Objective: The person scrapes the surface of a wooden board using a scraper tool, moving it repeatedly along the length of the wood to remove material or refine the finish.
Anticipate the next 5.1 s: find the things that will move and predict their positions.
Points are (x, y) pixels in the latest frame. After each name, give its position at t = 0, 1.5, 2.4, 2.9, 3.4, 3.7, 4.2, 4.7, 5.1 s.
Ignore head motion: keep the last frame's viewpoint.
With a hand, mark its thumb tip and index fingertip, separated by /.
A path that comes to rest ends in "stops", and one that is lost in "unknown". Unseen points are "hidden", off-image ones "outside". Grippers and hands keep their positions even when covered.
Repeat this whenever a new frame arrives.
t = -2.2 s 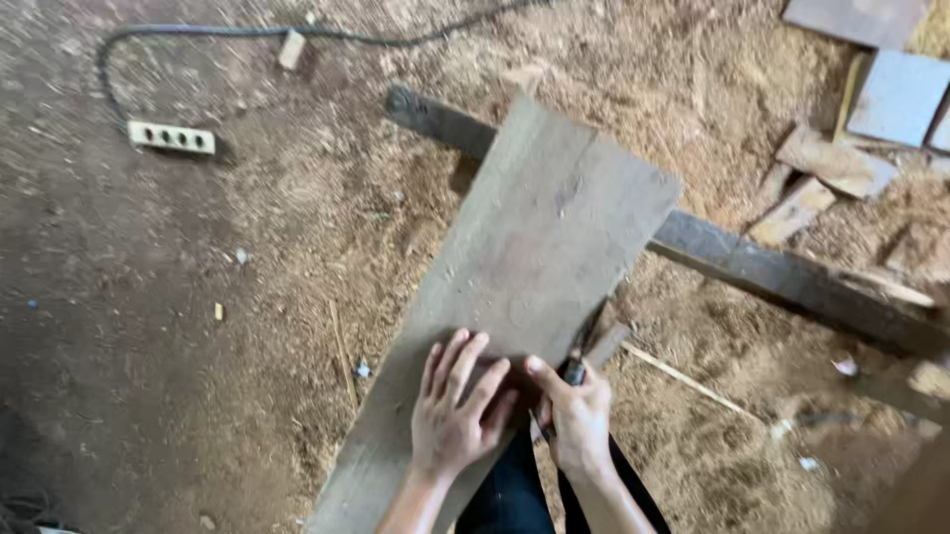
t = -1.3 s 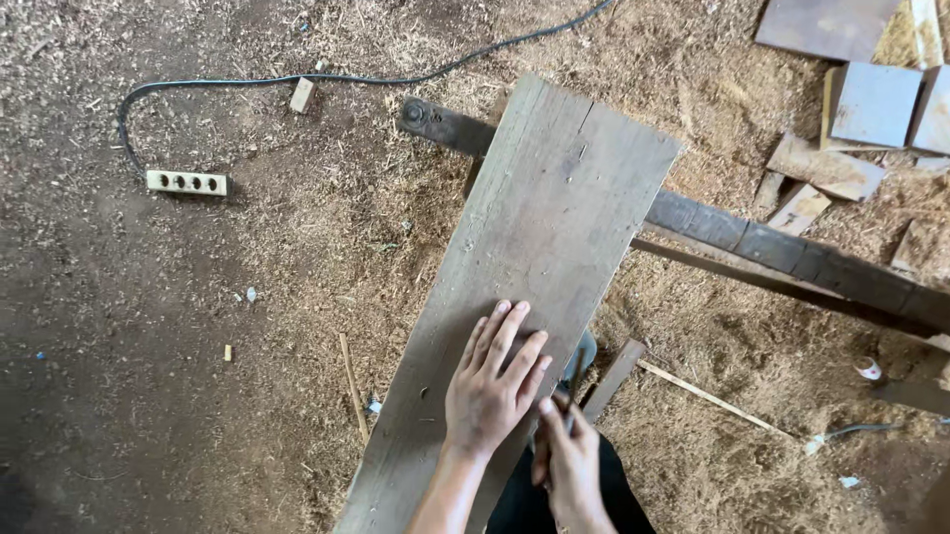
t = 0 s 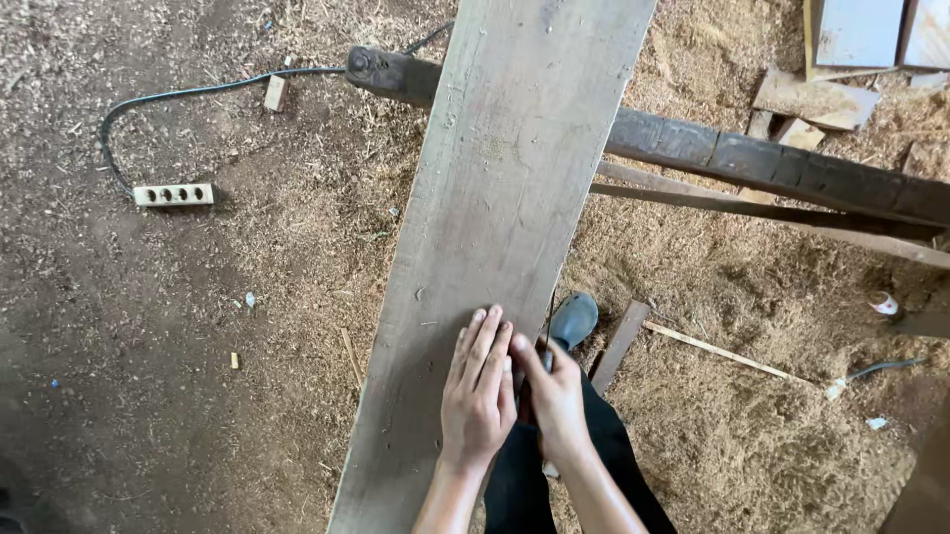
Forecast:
metal scraper with yellow-stained blade: (546, 356) (561, 333) (562, 326) (542, 388) (563, 351) (577, 334) (573, 349) (615, 293) (577, 326)
long wooden board: (482, 245) (492, 215) (446, 365) stops
left hand: (506, 361)/(507, 325) (518, 332)/(523, 295) (498, 353)/(500, 310) (484, 394)/(486, 349) (501, 364)/(505, 326) (506, 352)/(516, 313) (508, 354)/(511, 328) (504, 366)/(499, 339) (514, 372)/(500, 344)
right hand: (520, 342)/(514, 348) (532, 322)/(526, 332) (528, 318)/(528, 336) (517, 367)/(511, 370) (530, 345)/(534, 362) (558, 323)/(548, 339) (567, 390)/(565, 349) (622, 315)/(612, 276) (594, 331)/(585, 300)

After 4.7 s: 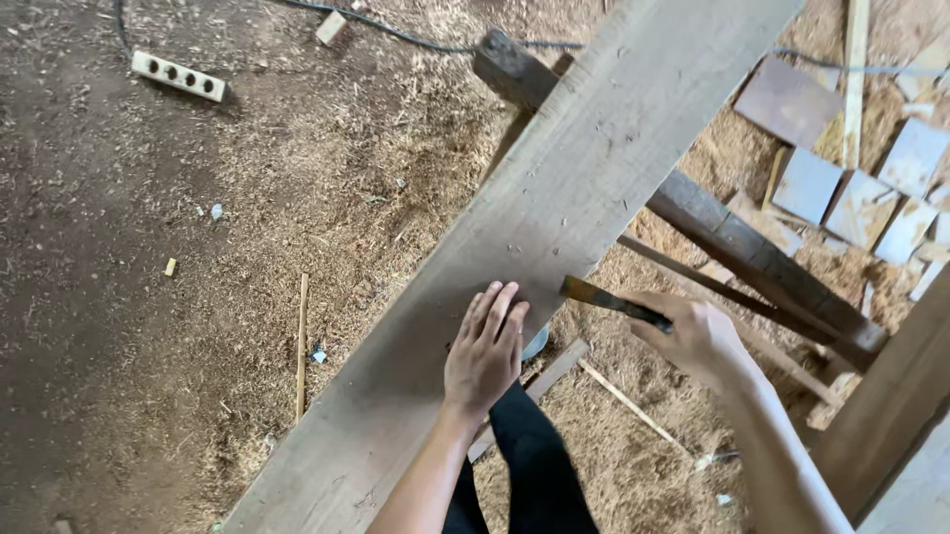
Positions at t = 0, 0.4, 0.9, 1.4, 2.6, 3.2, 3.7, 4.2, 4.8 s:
metal scraper with yellow-stained blade: (615, 303) (588, 313) (553, 330) (509, 380) (499, 398) (489, 400) (495, 398) (497, 393) (497, 403)
left hand: (517, 327)/(522, 304) (518, 337)/(517, 310) (487, 360)/(475, 357) (492, 398)/(500, 403) (507, 401)/(509, 382) (502, 408)/(508, 392) (500, 405)/(512, 391) (488, 415)/(491, 391) (495, 413)/(505, 397)
right hand: (617, 320)/(615, 290) (604, 320)/(598, 297) (568, 333)/(573, 321) (527, 387)/(527, 375) (511, 402)/(525, 393) (506, 400)/(519, 397) (505, 398)/(521, 396) (503, 395)/(519, 393) (504, 405)/(521, 406)

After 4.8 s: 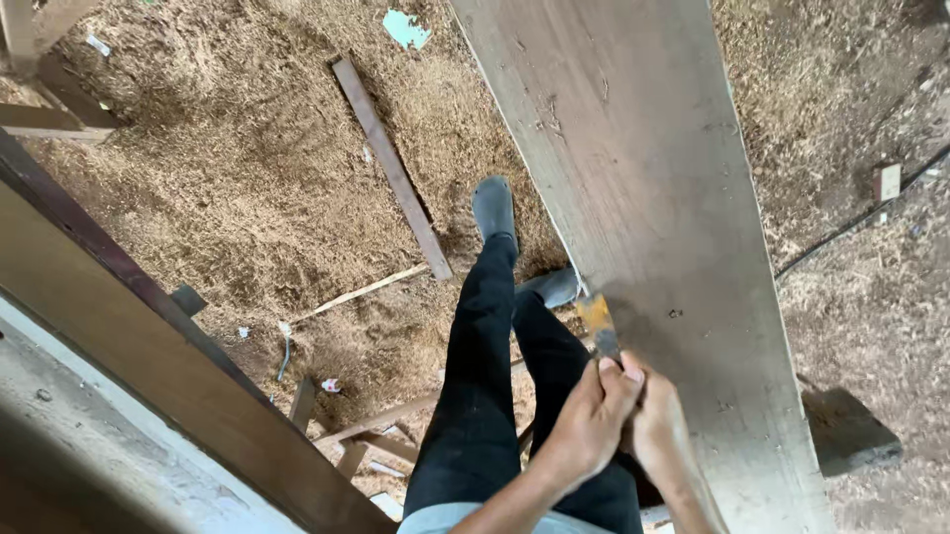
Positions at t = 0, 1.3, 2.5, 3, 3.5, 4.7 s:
metal scraper with yellow-stained blade: (604, 337) (597, 313) (594, 314) (627, 329) (605, 306) (636, 338)
left hand: (624, 357)/(626, 366) (625, 353)/(624, 363) (614, 345)/(628, 352) (626, 358)/(627, 359) (627, 360)/(612, 363) (481, 244)/(485, 223)
right hand: (604, 349)/(595, 366) (609, 345)/(599, 360) (601, 344)/(603, 337) (627, 352)/(633, 357) (607, 334)/(601, 342) (642, 368)/(647, 377)

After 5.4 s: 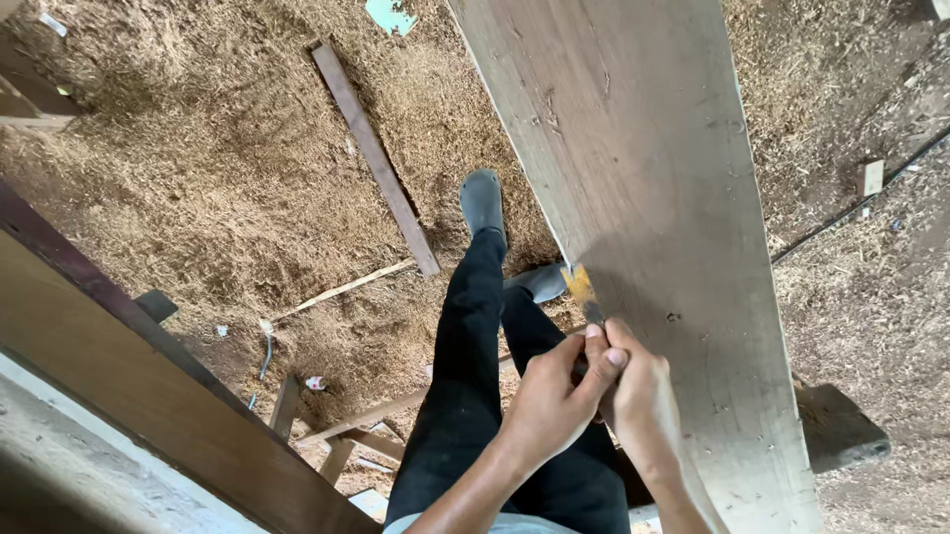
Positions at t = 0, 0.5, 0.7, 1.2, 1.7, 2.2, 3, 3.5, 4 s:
metal scraper with yellow-stained blade: (589, 307) (609, 319) (649, 337) (637, 355) (578, 285) (581, 297) (588, 319) (565, 267) (573, 287)
left hand: (618, 351)/(606, 362) (537, 292)/(530, 293) (573, 273)/(555, 270) (562, 263)/(559, 268) (566, 332)/(564, 344) (605, 338)/(611, 346) (608, 366)/(617, 380) (577, 319)/(595, 347) (589, 330)/(601, 345)
right hand: (600, 333)/(593, 363) (613, 345)/(620, 366) (647, 376)/(635, 372) (649, 404)/(644, 388) (583, 315)/(588, 315) (591, 332)/(578, 346) (590, 343)/(585, 358) (574, 306)/(563, 327) (580, 332)/(577, 348)

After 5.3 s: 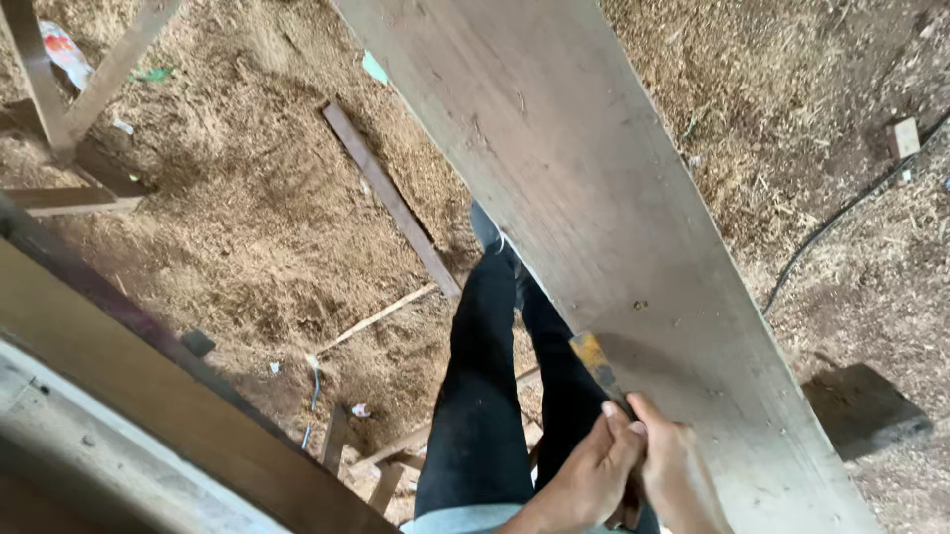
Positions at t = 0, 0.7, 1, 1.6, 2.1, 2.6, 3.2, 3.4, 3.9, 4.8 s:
metal scraper with yellow-stained blade: (603, 374) (624, 412) (618, 399) (599, 383) (601, 370) (599, 372) (589, 356) (604, 378) (582, 354) (584, 350)
left hand: (635, 421)/(641, 436) (660, 447)/(659, 455) (650, 442)/(657, 455) (624, 429)/(630, 440) (639, 427)/(637, 442) (632, 423)/(630, 433) (629, 414)/(625, 425) (637, 396)/(639, 396) (619, 396)/(620, 407) (613, 400)/(612, 416)
right hand: (608, 402)/(618, 417) (625, 437)/(628, 449) (633, 442)/(635, 437) (602, 416)/(598, 433) (620, 412)/(627, 440) (610, 412)/(612, 423) (609, 402)/(609, 408) (615, 399)/(614, 389) (612, 384)/(611, 410) (592, 389)/(595, 415)

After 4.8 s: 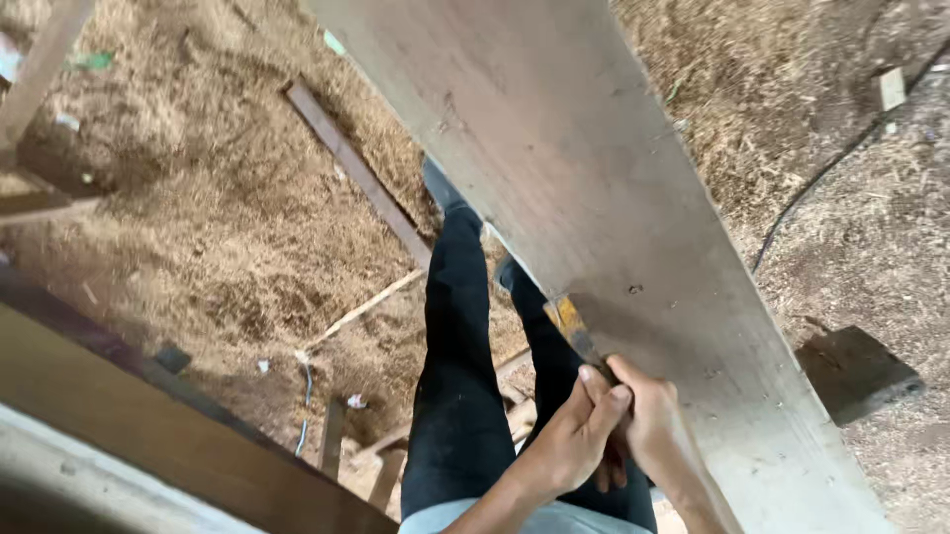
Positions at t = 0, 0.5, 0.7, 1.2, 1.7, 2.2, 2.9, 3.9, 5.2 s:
metal scraper with yellow-stained blade: (579, 338) (632, 357) (637, 363) (641, 363) (629, 339) (553, 294) (537, 281) (523, 253) (489, 235)
left hand: (612, 391)/(611, 405) (568, 309)/(555, 318) (549, 309)/(543, 318) (515, 303)/(527, 303) (509, 273)/(489, 260) (486, 241)/(471, 226) (455, 291)/(469, 263) (532, 294)/(524, 305) (512, 298)/(521, 297)
right hand: (590, 378)/(594, 404) (642, 394)/(644, 401) (644, 396)/(648, 408) (647, 388)/(649, 385) (631, 361)/(649, 374) (564, 319)/(575, 322) (543, 303)/(565, 321) (561, 277)/(545, 315) (498, 280)/(498, 287)

